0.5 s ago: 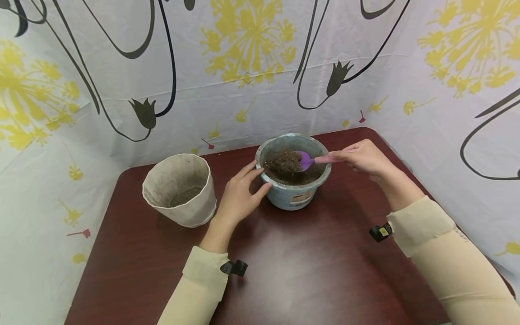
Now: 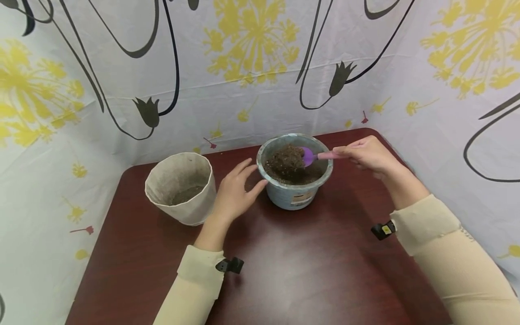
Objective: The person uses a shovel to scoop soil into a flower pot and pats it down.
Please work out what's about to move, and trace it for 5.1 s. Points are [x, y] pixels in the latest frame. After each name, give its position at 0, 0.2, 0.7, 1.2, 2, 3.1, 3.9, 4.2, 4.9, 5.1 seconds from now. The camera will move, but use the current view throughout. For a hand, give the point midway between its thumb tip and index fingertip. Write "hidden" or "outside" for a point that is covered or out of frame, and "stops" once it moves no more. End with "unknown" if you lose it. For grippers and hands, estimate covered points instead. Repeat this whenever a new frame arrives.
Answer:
purple shovel with pink handle: [316, 156] [314, 154] [302, 149] [277, 149] [233, 155] [207, 167] [223, 153] [244, 145] [300, 142] [314, 145]
left hand: [267, 174] [256, 171] [234, 171] [214, 175] [179, 187] [168, 197] [183, 188] [201, 183] [246, 175] [259, 175]
right hand: [334, 153] [332, 151] [319, 144] [294, 144] [252, 150] [233, 169] [246, 157] [267, 146] [322, 139] [336, 146]

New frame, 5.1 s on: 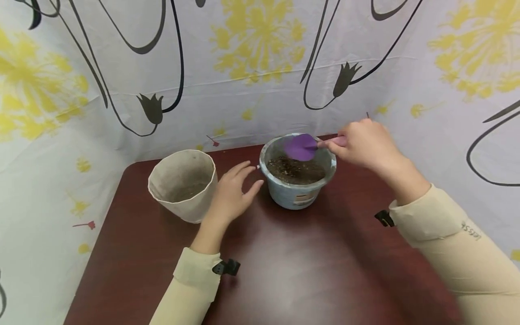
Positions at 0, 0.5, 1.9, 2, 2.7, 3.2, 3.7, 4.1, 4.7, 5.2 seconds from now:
purple shovel with pink handle: [318, 145] hidden [311, 169] [312, 169] [313, 166] [318, 163] [321, 161] [321, 156] [306, 149] [282, 149]
left hand: [263, 174] [277, 179] [277, 178] [277, 178] [276, 177] [277, 176] [276, 176] [249, 169] [226, 171] [204, 177]
right hand: [341, 146] [322, 148] [325, 165] [326, 167] [328, 165] [332, 161] [335, 159] [336, 155] [322, 146] [298, 146]

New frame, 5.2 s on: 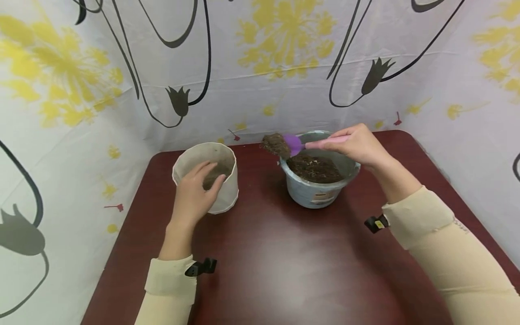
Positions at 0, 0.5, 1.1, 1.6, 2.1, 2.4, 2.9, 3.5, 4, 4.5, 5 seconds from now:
purple shovel with pink handle: [304, 146] [264, 147] [233, 153] [232, 150] [275, 137] [301, 138] [332, 157] [337, 162] [347, 153] [337, 163] [331, 166]
left hand: [225, 170] [200, 177] [193, 184] [192, 184] [218, 175] [239, 173] [279, 172] unknown
right hand: [321, 144] [278, 145] [248, 155] [250, 154] [294, 140] [323, 140] [352, 156] [350, 163] [361, 154] [347, 163] [344, 167]

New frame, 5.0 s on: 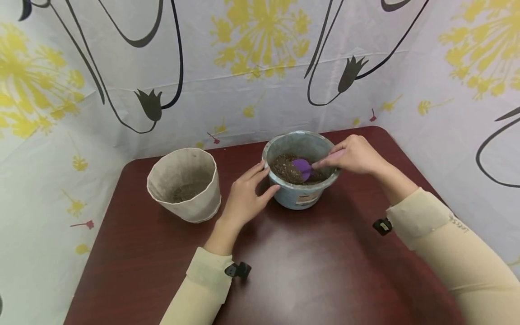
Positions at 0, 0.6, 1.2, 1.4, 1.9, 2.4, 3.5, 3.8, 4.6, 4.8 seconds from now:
purple shovel with pink handle: [313, 166] [316, 162] [324, 161] [327, 159] [327, 157] [323, 153] [284, 144] [268, 144] [218, 155] [209, 158]
left hand: [279, 177] [278, 178] [279, 174] [279, 174] [276, 173] [253, 171] [204, 174] [185, 180] [166, 192] [167, 193]
right hand: [325, 167] [331, 163] [340, 158] [342, 158] [343, 154] [338, 149] [300, 139] [284, 140] [234, 153] [224, 159]

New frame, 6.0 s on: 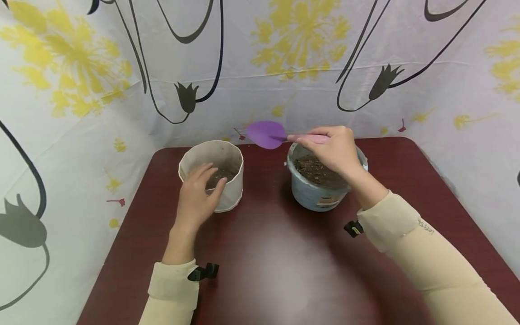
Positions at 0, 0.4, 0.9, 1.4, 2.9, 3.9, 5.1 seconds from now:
purple shovel with pink handle: [287, 138] [313, 139] [342, 140] [356, 159] [350, 167] [344, 169] [350, 167]
left hand: [226, 174] [247, 171] [281, 173] [301, 172] stops
right hand: [304, 137] [334, 140] [363, 142] [370, 163] [359, 166] [358, 168] [367, 166]

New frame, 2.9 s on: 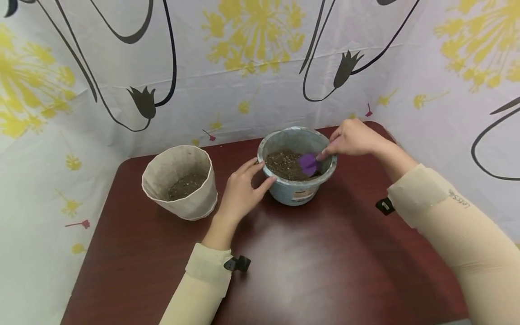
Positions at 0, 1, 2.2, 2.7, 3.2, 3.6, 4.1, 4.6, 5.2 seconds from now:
purple shovel with pink handle: [318, 159] [312, 162] [318, 158] [318, 153] [312, 147] [297, 143] [270, 145] [233, 149] [203, 153]
left hand: [274, 170] [274, 170] [271, 169] [265, 169] [243, 165] [221, 168] [196, 175] [171, 184] [168, 193]
right hand: [327, 157] [326, 159] [334, 157] [335, 151] [328, 144] [313, 139] [288, 141] [248, 145] [221, 155]

